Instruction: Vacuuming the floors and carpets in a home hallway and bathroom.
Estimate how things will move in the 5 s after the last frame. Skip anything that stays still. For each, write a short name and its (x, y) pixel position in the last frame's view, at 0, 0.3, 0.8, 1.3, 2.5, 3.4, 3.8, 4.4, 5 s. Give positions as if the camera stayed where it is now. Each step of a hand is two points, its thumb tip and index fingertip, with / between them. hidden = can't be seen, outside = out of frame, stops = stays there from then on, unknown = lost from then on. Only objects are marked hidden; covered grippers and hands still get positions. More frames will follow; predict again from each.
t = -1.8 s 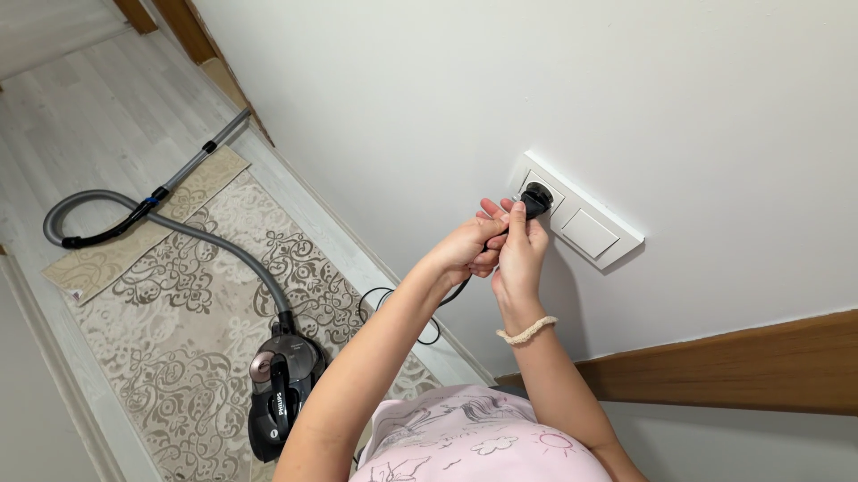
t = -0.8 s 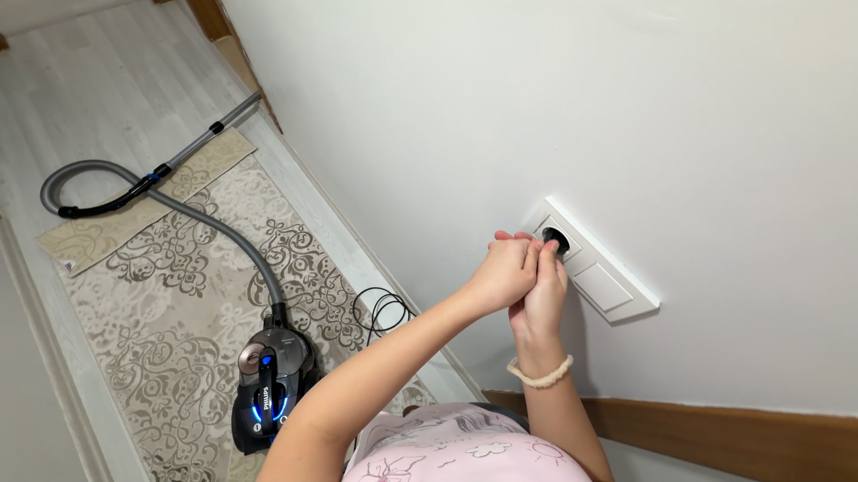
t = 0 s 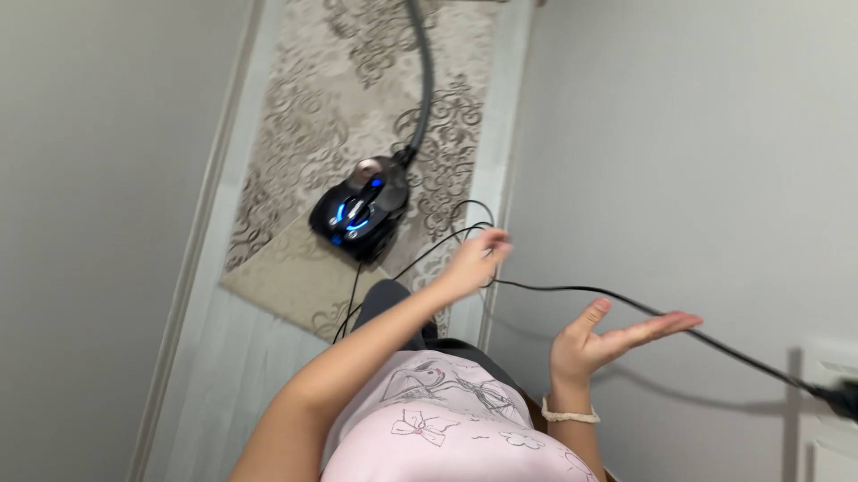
left hand: (508, 248)/(507, 236) (303, 245)/(309, 238) (93, 158)/(116, 162) (149, 5)/(165, 12) outside outside outside outside outside
right hand: (611, 300)/(684, 319) (440, 219)/(469, 184) (194, 114)/(218, 92) (206, 4)/outside outside outside outside outside outside

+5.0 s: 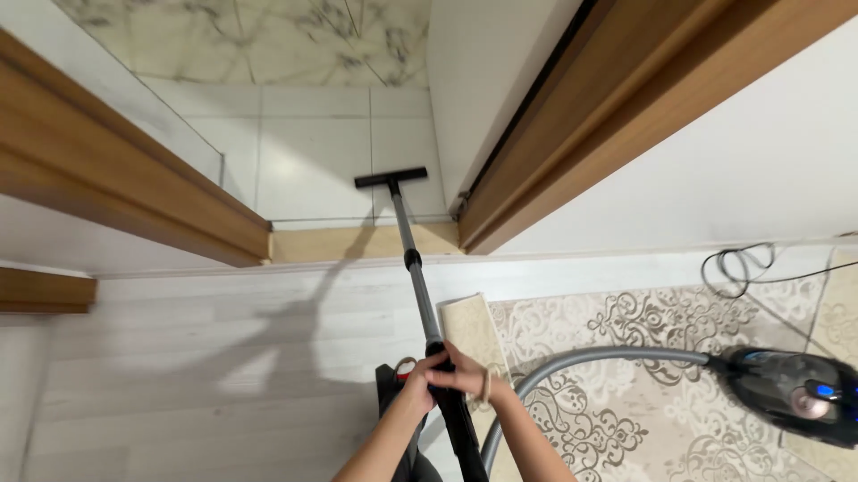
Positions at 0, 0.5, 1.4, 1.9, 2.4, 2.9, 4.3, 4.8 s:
vacuum wand with black handle and floor nozzle: (429, 321) (368, 292) outside outside outside outside outside outside
left hand: (437, 350)/(446, 351) (411, 314)/(414, 320) outside outside outside outside outside outside
right hand: (428, 379)/(437, 345) (412, 410)/(412, 386) outside outside outside outside outside outside

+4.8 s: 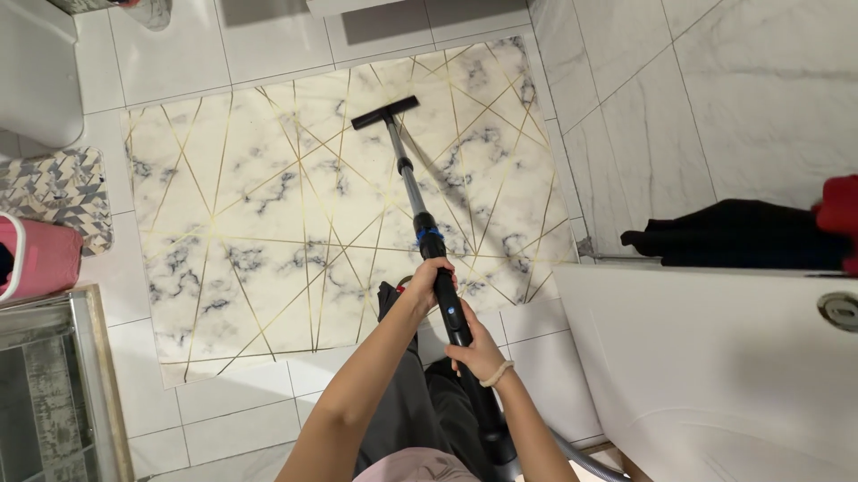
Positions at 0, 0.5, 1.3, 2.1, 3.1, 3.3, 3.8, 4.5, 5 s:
vacuum wand with black handle and floor nozzle: (418, 210) (421, 166) (430, 190) (501, 319) (497, 121) (503, 130) (518, 239) (531, 372) (530, 152)
left hand: (451, 265)/(449, 267) (449, 221)/(449, 226) (459, 266)/(456, 267) (534, 413)/(530, 414) (510, 193)/(507, 196) (515, 202)/(512, 205) (530, 316)/(528, 316) (566, 452)/(564, 452) (548, 233)/(548, 235)
right hand: (446, 349)/(457, 296) (437, 305)/(454, 256) (436, 302)/(456, 267) (510, 463)/(532, 422) (494, 218)/(511, 197) (498, 231)/(516, 207) (511, 353)/(533, 321) outside/(569, 474) (531, 285)/(555, 239)

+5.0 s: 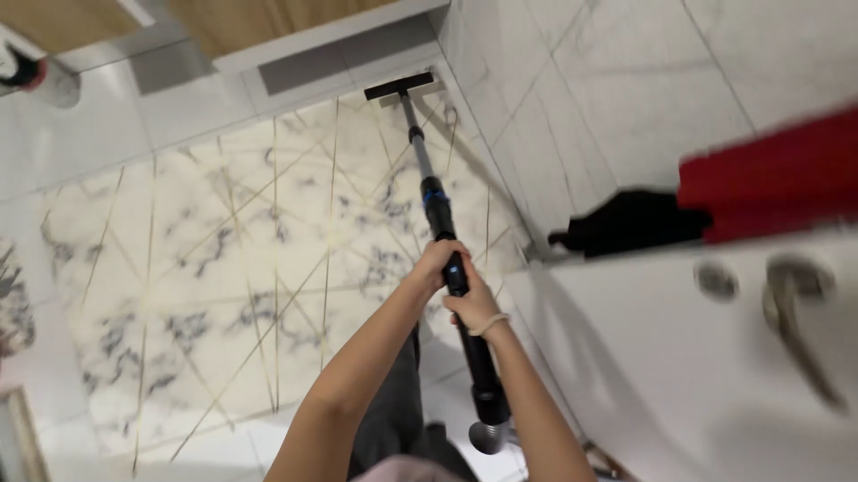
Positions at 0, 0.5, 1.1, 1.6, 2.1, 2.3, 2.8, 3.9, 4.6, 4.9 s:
vacuum wand with black handle and floor nozzle: (428, 174) (419, 65) (432, 118) (452, 192) (476, 279) (476, 279) (447, 133) (475, 184) (456, 290) (416, 312)
left hand: (464, 248)/(464, 250) (444, 126)/(443, 130) (454, 185)/(450, 189) (479, 262)/(476, 266) (518, 357)/(516, 359) (525, 372)/(523, 373) (477, 205)/(476, 207) (503, 259)/(483, 258) (504, 376)/(499, 379) (479, 406)/(476, 406)
right hand: (449, 302)/(467, 252) (429, 154)/(446, 126) (439, 211)/(457, 182) (463, 298)/(481, 264) (508, 425)/(520, 366) (515, 447)/(527, 379) (460, 247)/(478, 211) (481, 283)/(487, 267) (478, 466)/(495, 392) outside/(475, 421)

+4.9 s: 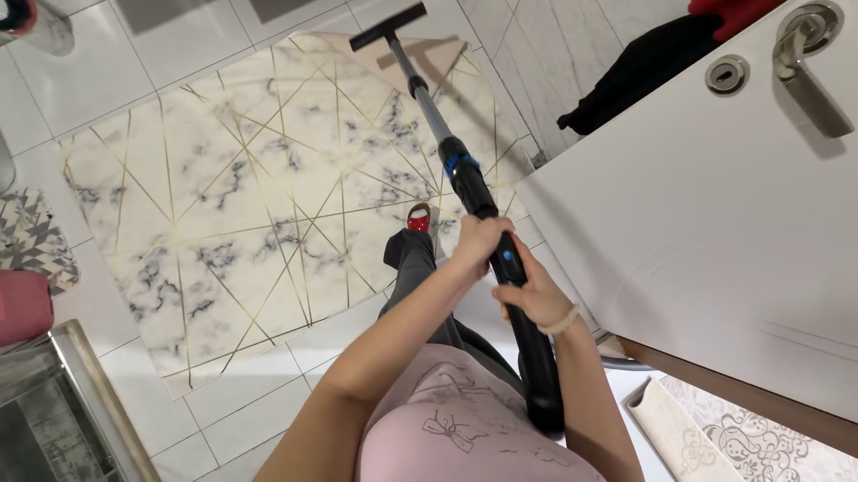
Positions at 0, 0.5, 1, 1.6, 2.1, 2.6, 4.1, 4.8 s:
vacuum wand with black handle and floor nozzle: (445, 135) (444, 172) (428, 67) (417, 19) (369, 12) (361, 135) (300, 86) (342, 193)
left hand: (509, 223)/(506, 226) (498, 234)/(493, 236) (465, 131)/(464, 135) (453, 85)/(450, 90) (417, 78)/(415, 82) (408, 177)/(419, 186) (343, 126)/(359, 144) (395, 229)/(412, 232)
right hand: (496, 294)/(507, 232) (484, 288)/(492, 239) (449, 162)/(456, 129) (438, 103)/(449, 78) (418, 121)/(423, 84) (421, 221)/(418, 180) (349, 161)/(346, 130) (421, 271)/(405, 228)

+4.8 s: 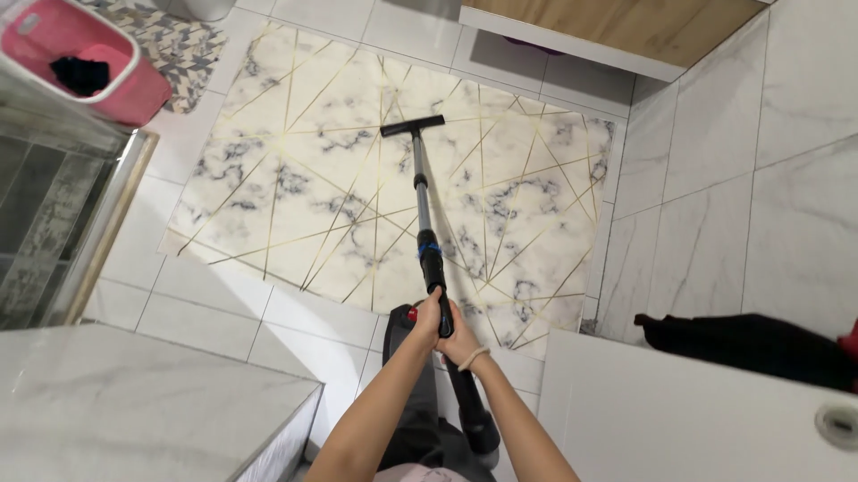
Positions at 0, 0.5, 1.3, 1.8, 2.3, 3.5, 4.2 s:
vacuum wand with black handle and floor nozzle: (425, 226) (424, 293) (383, 109) (389, 191) (393, 287) (349, 163) (388, 243)
left hand: (438, 287)/(449, 301) (438, 347)/(452, 363) (397, 156)/(403, 171) (412, 241)/(418, 257) (427, 342)/(437, 355) (379, 211)/(385, 226) (428, 289)/(429, 301)
right hand: (432, 343)/(448, 296) (444, 410)/(455, 376) (387, 182)/(400, 163) (408, 279)/(418, 252) (428, 417)/(433, 361) (372, 258)/(381, 219) (420, 351)/(427, 307)

